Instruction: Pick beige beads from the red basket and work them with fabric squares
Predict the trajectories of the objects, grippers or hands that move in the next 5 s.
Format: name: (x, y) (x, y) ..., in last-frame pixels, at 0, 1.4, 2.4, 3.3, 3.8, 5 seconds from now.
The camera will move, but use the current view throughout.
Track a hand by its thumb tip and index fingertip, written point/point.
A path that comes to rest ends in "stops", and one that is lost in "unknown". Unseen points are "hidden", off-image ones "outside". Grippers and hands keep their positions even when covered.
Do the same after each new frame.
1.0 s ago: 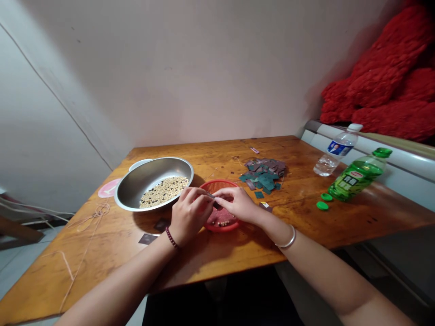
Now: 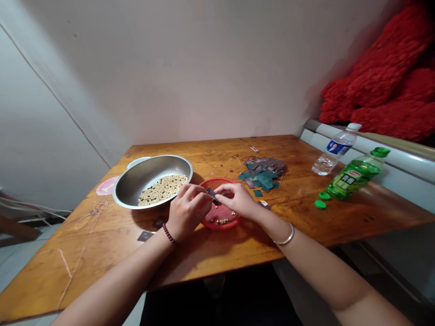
small dark fabric square: (213, 197) (214, 196) (212, 194) (229, 172) (242, 171) (238, 176)
left hand: (210, 200)/(212, 199) (211, 200)/(212, 199) (210, 200)/(211, 198) (206, 191)/(213, 193) (190, 179)/(193, 174) (175, 197)/(176, 195)
right hand: (216, 197)/(212, 197) (216, 197)/(210, 196) (216, 196)/(210, 193) (230, 174)/(229, 172) (243, 171)/(243, 168) (239, 176)/(240, 174)

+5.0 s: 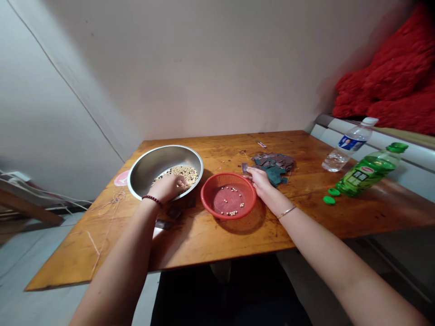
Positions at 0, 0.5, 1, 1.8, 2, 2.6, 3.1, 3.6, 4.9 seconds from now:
small dark fabric square: (245, 169) (248, 166) (249, 163) (237, 169) (236, 170) (228, 175) (225, 179) (228, 176) (221, 186)
red plastic basket: (228, 197) (228, 197) (228, 197) (228, 197) (226, 197) (218, 201) (212, 207) (213, 207) (215, 204)
left hand: (185, 188)/(186, 186) (184, 181)/(185, 181) (184, 178)/(185, 179) (186, 178)/(190, 178) (187, 177)/(189, 176) (188, 174)/(190, 174) (188, 174)/(189, 174) (191, 174)/(191, 172) (215, 191)/(217, 189)
right hand: (246, 170)/(247, 168) (249, 167)/(249, 165) (251, 163)/(251, 161) (239, 169)/(239, 168) (238, 170)/(237, 169) (231, 176)/(230, 174) (228, 180)/(226, 177) (231, 177)/(229, 175) (224, 188)/(221, 184)

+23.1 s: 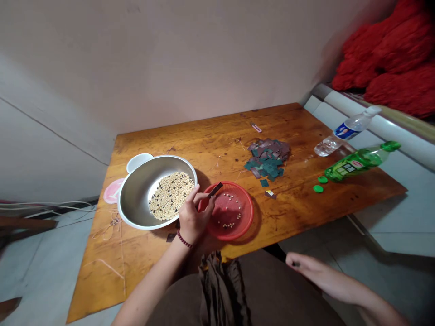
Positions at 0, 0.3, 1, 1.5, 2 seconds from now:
small dark fabric square: (215, 189) (213, 189) (225, 191) (227, 187) (232, 196)
left hand: (211, 202)/(197, 187) (209, 200)/(193, 185) (218, 200)/(207, 183) (219, 198)/(211, 181) (231, 200)/(221, 181)
right hand: (288, 260)/(295, 274) (315, 205)/(308, 202) (223, 201)/(215, 196) (225, 197)/(218, 193) (236, 197)/(229, 194)

